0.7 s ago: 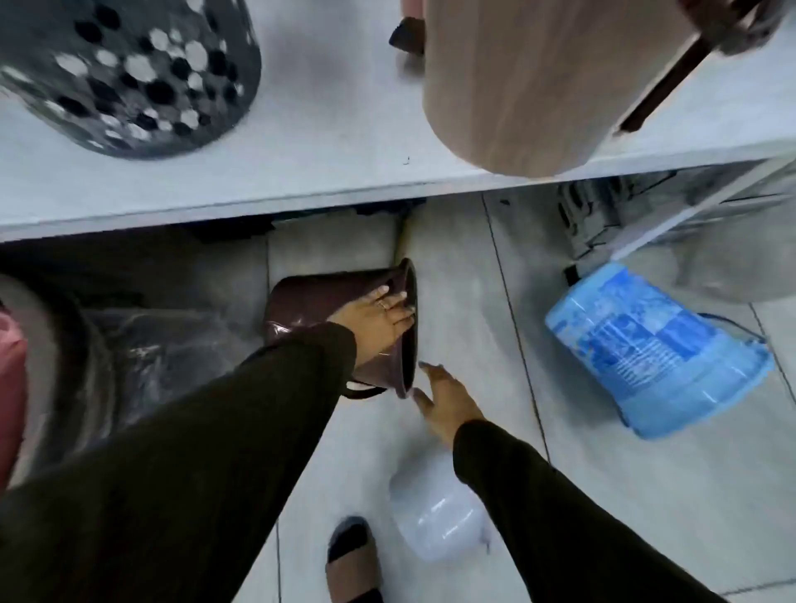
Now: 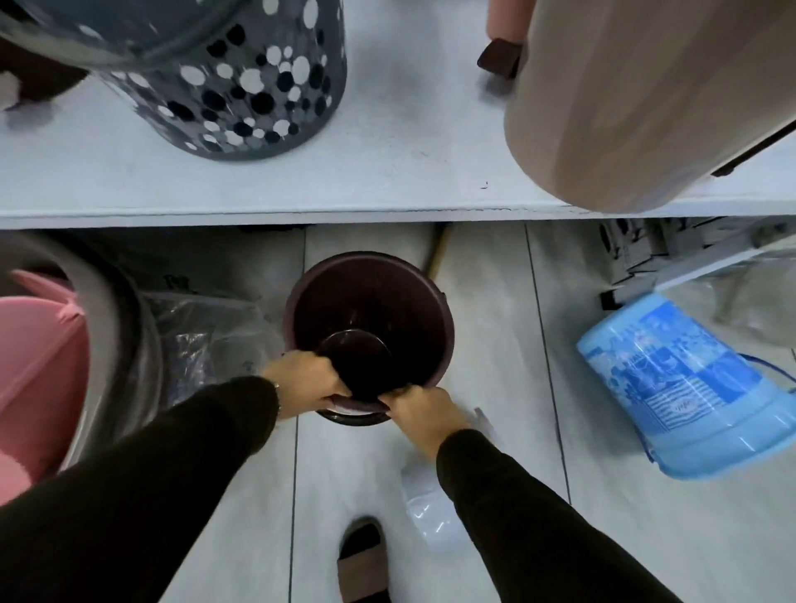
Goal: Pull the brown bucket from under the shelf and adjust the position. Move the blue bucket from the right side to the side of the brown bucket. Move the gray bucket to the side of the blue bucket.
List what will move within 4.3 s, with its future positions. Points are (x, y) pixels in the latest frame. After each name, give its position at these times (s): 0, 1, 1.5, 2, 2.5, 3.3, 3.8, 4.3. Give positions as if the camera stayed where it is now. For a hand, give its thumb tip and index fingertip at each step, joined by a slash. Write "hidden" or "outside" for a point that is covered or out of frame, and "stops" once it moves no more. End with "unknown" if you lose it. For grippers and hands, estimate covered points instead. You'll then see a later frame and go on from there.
brown bucket: (369, 333) (346, 363) stops
blue bucket: (684, 388) (684, 388) (701, 393) (688, 358) (696, 357) (696, 357) (696, 357) (703, 359)
small gray bucket: (435, 495) (435, 495) (435, 495) (435, 495) (512, 510) (499, 560) (519, 586) (519, 586)
left hand: (332, 406)/(351, 401) (646, 508)/(624, 447) (693, 481)/(662, 440) (678, 412)/(647, 377) (565, 503)/(566, 469) outside outside/(541, 602) (709, 429)/(651, 438)
right hand: (402, 407)/(387, 401) (750, 476)/(723, 416) outside/(792, 397) (794, 393)/(793, 366) (723, 526)/(714, 494) outside outside/(618, 591) (767, 423)/(768, 420)

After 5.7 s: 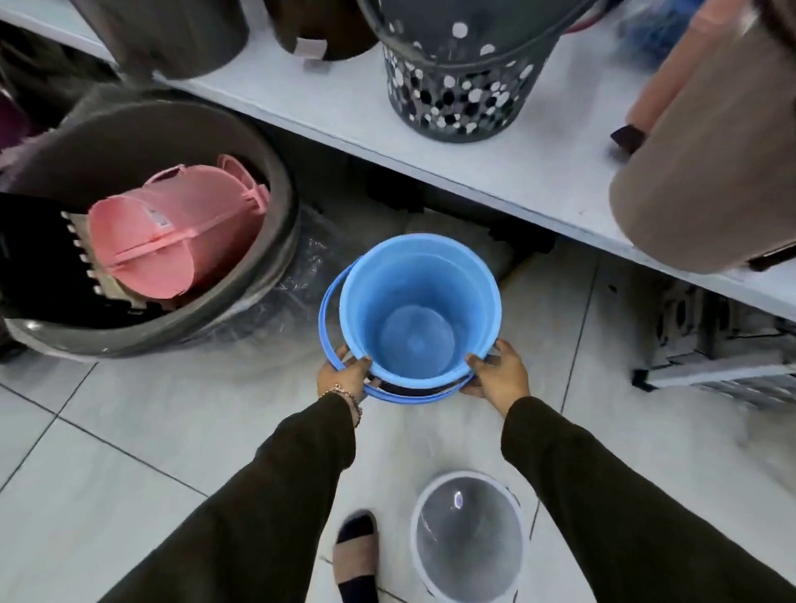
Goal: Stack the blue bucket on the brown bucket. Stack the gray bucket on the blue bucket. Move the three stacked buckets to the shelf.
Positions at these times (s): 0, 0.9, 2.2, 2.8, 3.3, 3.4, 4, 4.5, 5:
brown bucket: (413, 317) (413, 317) (413, 317) (440, 419) (437, 471) (447, 488) hidden hidden outside
blue bucket: (419, 313) (420, 383) (420, 383) (411, 336) (406, 376) (410, 388) hidden hidden hidden
small gray bucket: (469, 538) (470, 539) (409, 330) (412, 339) (409, 367) (413, 371) hidden hidden outside
left hand: (370, 363)/(361, 347) (435, 553)/(412, 522) (359, 348)/(342, 329) (368, 357)/(349, 357) (349, 380)/(329, 370) (343, 381)/(319, 370) unknown
right hand: (467, 359)/(478, 343) (509, 563)/(533, 527) (449, 359)/(473, 347) (444, 361)/(507, 369) (455, 409)/(487, 396) (471, 419)/(505, 403) unknown

